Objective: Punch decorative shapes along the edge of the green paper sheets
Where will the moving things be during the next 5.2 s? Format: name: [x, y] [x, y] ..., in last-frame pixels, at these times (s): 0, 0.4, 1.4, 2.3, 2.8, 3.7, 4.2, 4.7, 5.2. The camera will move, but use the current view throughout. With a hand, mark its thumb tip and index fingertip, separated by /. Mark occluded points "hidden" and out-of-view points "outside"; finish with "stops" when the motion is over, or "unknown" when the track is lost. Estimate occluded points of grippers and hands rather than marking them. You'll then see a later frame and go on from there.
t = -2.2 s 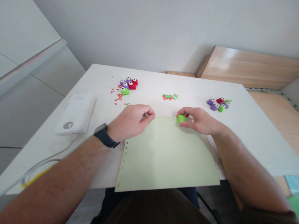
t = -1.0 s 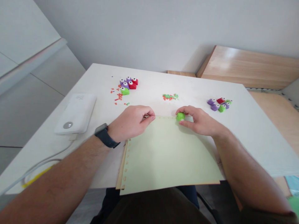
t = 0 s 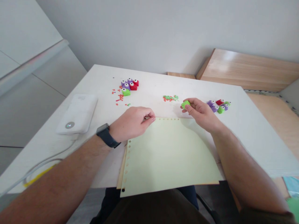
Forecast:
green craft punch: [185, 105] [185, 103] [194, 96] [206, 107] stops
green craft punch: [126, 92] [126, 92] [126, 92] [126, 92] [126, 92] [132, 92] [179, 103] [186, 110] [184, 111]
right hand: [185, 107]/[183, 104] [185, 105]/[182, 101] [193, 98]/[192, 95] [205, 106]/[207, 104] [171, 102]/[172, 96] [134, 94]/[133, 89] [180, 106]/[182, 101] [185, 115]/[182, 107] [185, 115]/[180, 109]

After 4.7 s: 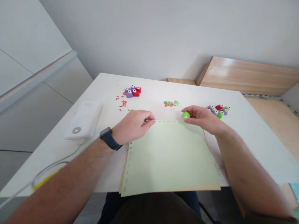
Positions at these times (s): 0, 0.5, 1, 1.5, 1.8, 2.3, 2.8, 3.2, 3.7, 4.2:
green craft punch: [185, 115] [184, 116] [184, 118] [184, 120] [183, 121] stops
right hand: [185, 120]/[182, 112] [185, 120]/[180, 113] [185, 122]/[179, 116] [185, 125]/[180, 119] [185, 126]/[179, 120] [183, 128]/[180, 122] stops

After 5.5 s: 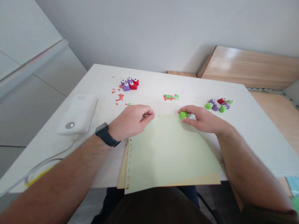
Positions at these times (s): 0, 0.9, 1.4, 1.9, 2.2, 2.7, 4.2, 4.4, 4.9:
green craft punch: [183, 116] [187, 110] [185, 102] [184, 105] [182, 106] [183, 105] [184, 104] stops
pale green paper sheet: [170, 151] [170, 151] [170, 151] [170, 151] [170, 151] [170, 152] [170, 153] [170, 153] [168, 157]
right hand: [184, 121]/[178, 115] [186, 113]/[183, 108] [185, 106]/[183, 99] [186, 109]/[182, 100] [185, 109]/[182, 103] [186, 107]/[185, 102] [189, 100]/[186, 103] [189, 99]/[187, 102] [187, 102]/[188, 102]

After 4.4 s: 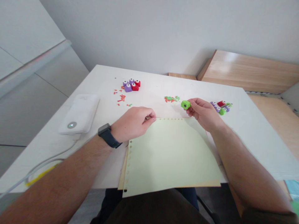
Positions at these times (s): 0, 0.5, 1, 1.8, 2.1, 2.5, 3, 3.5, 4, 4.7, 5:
green craft punch: [185, 105] [186, 105] [187, 109] [187, 108] [187, 108] [188, 109] [188, 108] [191, 105] [188, 111] [186, 117] [186, 119]
pale green paper sheet: [171, 154] [169, 159] [168, 161] [167, 161] [167, 161] [168, 161] [168, 158] [168, 155] [167, 153] stops
right hand: [190, 102]/[188, 104] [188, 104]/[188, 104] [189, 109]/[188, 107] [190, 116]/[181, 117] [189, 115]/[180, 110] [190, 111]/[185, 107] [190, 109]/[188, 107] [191, 105]/[192, 104] [186, 115]/[183, 108] [185, 123]/[180, 115] [186, 123]/[180, 115]

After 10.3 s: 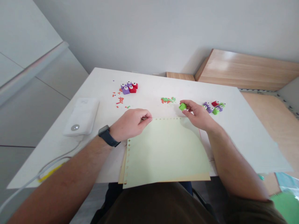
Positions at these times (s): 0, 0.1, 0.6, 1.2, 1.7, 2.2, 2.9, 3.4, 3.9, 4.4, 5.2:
green craft punch: [183, 107] [183, 108] [183, 108] [180, 110] [182, 109] [184, 106] [182, 113] [178, 113] [178, 108] [180, 107] [197, 108]
right hand: [184, 112]/[181, 103] [184, 111]/[181, 103] [184, 111]/[179, 104] [183, 112]/[177, 105] [184, 111]/[181, 105] [184, 110]/[183, 103] [184, 114]/[180, 111] [180, 113]/[177, 112] [179, 109]/[178, 106] [180, 107]/[179, 104] [197, 108]/[197, 106]

